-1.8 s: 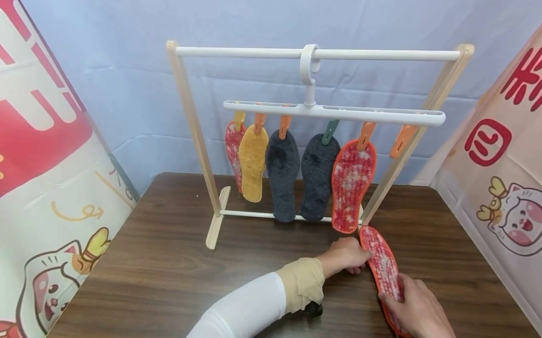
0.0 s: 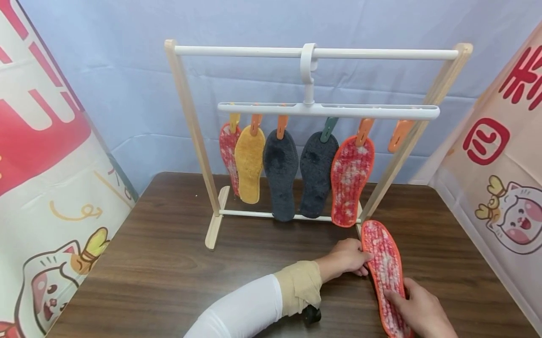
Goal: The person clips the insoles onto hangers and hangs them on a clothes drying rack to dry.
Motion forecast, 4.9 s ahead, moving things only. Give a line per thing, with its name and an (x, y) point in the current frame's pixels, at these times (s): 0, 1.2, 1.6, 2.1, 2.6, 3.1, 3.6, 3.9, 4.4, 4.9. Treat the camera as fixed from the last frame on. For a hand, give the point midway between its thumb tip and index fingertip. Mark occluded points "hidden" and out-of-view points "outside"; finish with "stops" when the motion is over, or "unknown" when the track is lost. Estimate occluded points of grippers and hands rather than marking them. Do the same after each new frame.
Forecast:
red patterned insole with orange trim: (386, 276) (388, 268) (388, 266) (388, 262) (389, 257) (391, 251) (393, 245) (393, 241) (394, 236) (395, 233)
left hand: (378, 258) (380, 246) (380, 244) (380, 240) (380, 235) (383, 230) (384, 223) (385, 221) (386, 213) (388, 198)
right hand: (394, 286) (393, 280) (393, 278) (392, 272) (394, 270) (397, 263) (396, 258) (397, 255) (398, 251) (398, 248)

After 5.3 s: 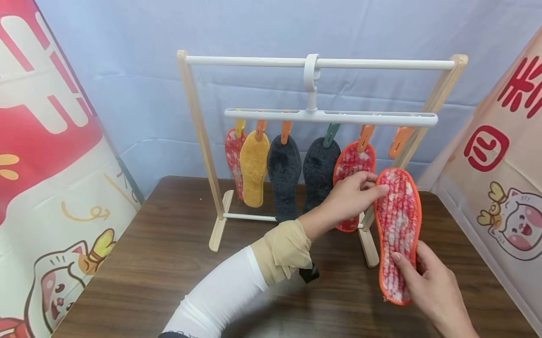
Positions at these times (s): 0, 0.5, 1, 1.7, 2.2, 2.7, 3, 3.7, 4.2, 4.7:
red patterned insole with orange trim: (398, 234) (399, 233) (398, 240) (397, 241) (396, 241) (394, 238) (395, 233) (392, 225) (391, 218) (391, 215)
left hand: (390, 183) (397, 165) (402, 145) (413, 125) (422, 132) (422, 135) (420, 134) (420, 136) (420, 136) (415, 150)
right hand: (400, 250) (401, 250) (399, 257) (398, 256) (396, 255) (394, 253) (394, 248) (390, 237) (386, 231) (385, 230)

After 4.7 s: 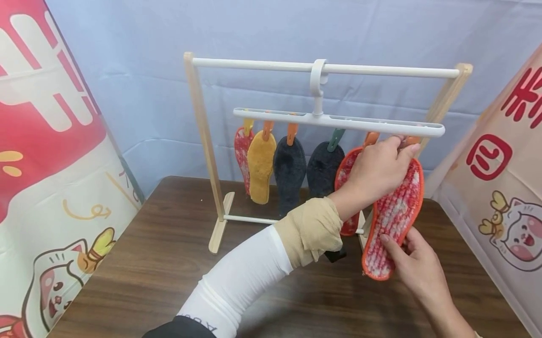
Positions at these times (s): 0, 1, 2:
red patterned insole with orange trim: (393, 216) (388, 205) (382, 198)
left hand: (416, 152) (381, 176) (321, 226)
right hand: (389, 231) (389, 221) (383, 216)

